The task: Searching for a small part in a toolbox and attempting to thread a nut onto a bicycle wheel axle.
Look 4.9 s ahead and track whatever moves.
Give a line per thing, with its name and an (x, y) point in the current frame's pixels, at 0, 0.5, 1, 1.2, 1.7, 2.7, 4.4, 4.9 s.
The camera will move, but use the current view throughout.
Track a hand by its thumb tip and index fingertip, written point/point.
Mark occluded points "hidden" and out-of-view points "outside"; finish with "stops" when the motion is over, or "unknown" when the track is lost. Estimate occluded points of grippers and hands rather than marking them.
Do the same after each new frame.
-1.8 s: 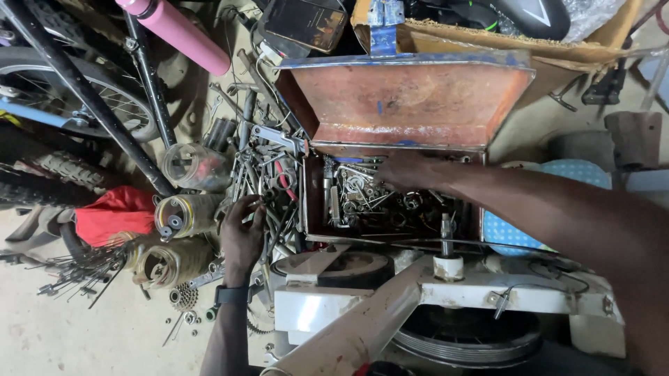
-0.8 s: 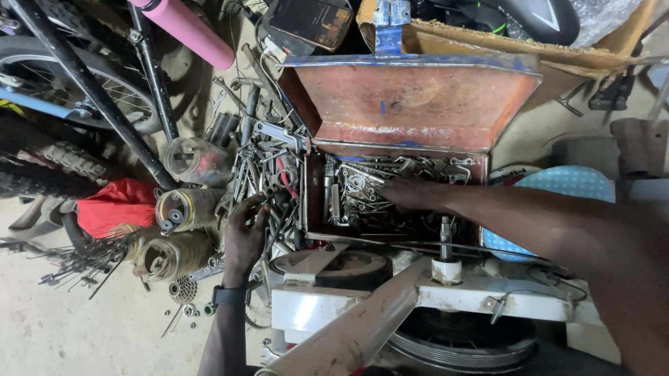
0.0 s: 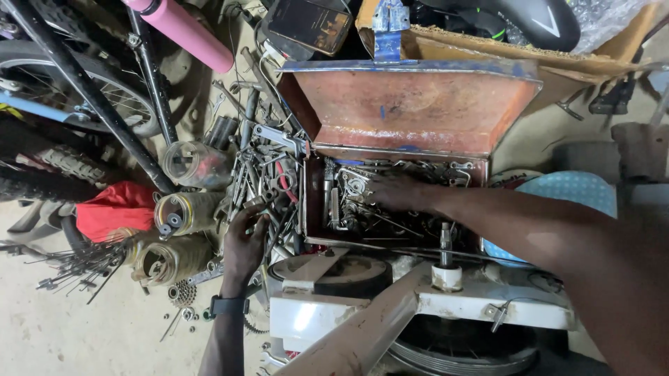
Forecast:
small silver hex socket nut: hidden hidden hidden (370, 180) (340, 208) (325, 217) outside outside
small dark metal bolt part: (259, 208) (256, 209) (255, 208) (266, 214) (323, 220) (311, 217) hidden hidden
left hand: (266, 216)/(264, 209) (264, 218)/(262, 210) (264, 218)/(262, 210) (272, 215)/(273, 208) (322, 231)/(324, 205) (311, 215)/(316, 211) unknown
right hand: (377, 202)/(372, 202) (381, 197)/(375, 196) (376, 199)/(372, 197) (366, 197)/(363, 193) (348, 213)/(345, 205) (319, 232)/(308, 213) outside outside

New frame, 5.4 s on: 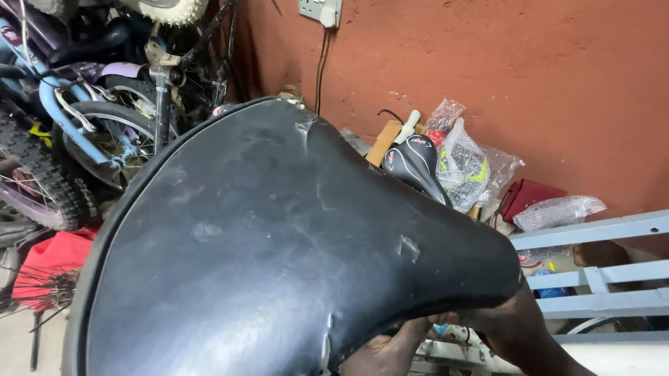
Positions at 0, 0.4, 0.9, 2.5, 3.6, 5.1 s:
small silver hex socket nut: (423, 288) (425, 311) (410, 307) hidden hidden hidden
left hand: (427, 315)/(426, 321) (420, 323)/(410, 329) (403, 319)/(391, 311) (177, 330)/(181, 328) (308, 229)/(304, 233) (308, 228)/(303, 234)
right hand: (447, 317)/(449, 257) (439, 327)/(424, 298) (415, 321)/(405, 296) (457, 250)/(454, 227) (379, 235)/(373, 240) (363, 231)/(368, 232)

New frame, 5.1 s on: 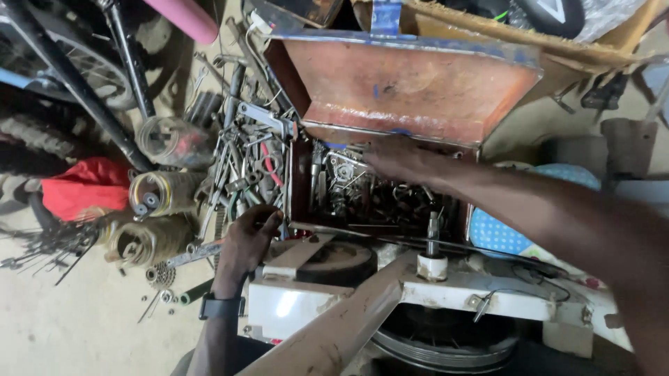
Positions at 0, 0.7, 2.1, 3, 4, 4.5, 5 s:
right hand: (372, 177)/(381, 177) (380, 193)/(390, 186) (384, 165)/(390, 165) (364, 208)/(372, 202) (360, 185)/(367, 182) (353, 194)/(354, 196) (345, 184)/(359, 187)

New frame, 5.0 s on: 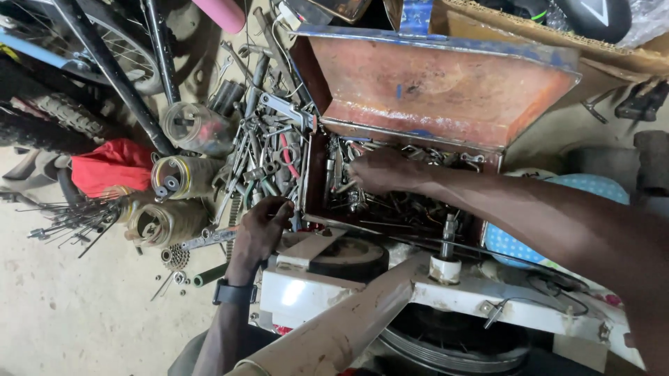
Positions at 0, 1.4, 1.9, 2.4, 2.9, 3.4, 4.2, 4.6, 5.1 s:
left hand: (291, 206)/(292, 206) (268, 205)/(263, 207) (271, 206)/(267, 210) (271, 205)/(266, 207) (271, 203)/(266, 206) (270, 205)/(262, 206) (270, 208)/(264, 212) (274, 210)/(268, 211) (277, 209)/(271, 211)
right hand: (356, 179)/(370, 183) (368, 164)/(358, 158) (353, 166)/(365, 175) (355, 158)/(355, 160) (350, 170)/(356, 170) (370, 194)/(370, 184) (368, 154)/(365, 165) (368, 168)/(369, 155) (377, 187)/(371, 180)

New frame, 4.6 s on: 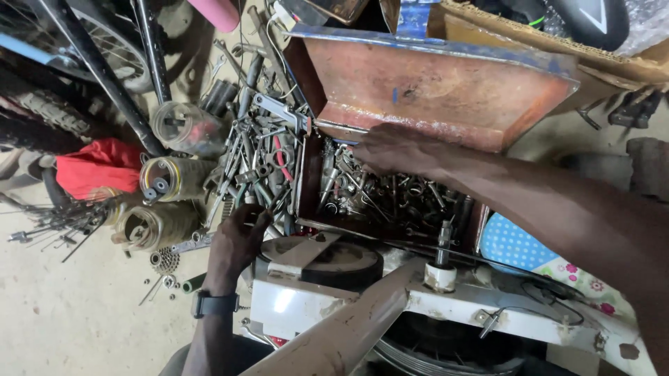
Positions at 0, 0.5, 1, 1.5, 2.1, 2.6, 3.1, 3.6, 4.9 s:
left hand: (270, 214)/(263, 214) (273, 213)/(267, 214) (273, 212)/(268, 213) (275, 211)/(271, 211) (277, 208)/(273, 209) stops
right hand: (366, 171)/(367, 158) (374, 190)/(369, 183) (389, 170)/(392, 163) (371, 172)/(379, 175) (375, 184)/(383, 184) (393, 165)/(401, 168) (366, 163)/(373, 171) (374, 171)/(380, 169) (378, 168)/(386, 168)

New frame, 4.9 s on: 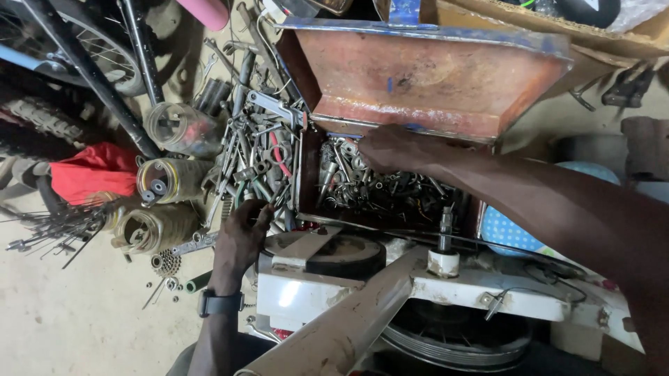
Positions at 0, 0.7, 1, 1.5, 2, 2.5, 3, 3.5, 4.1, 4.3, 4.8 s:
right hand: (370, 162)/(379, 162) (387, 157)/(391, 155) (396, 168)/(398, 173) (382, 177)/(387, 177) (402, 163)/(405, 164) (373, 150)/(377, 158) (389, 154)/(394, 155) (409, 144)/(404, 146) (397, 144)/(393, 145) (385, 147)/(392, 147) (392, 138)/(398, 144)

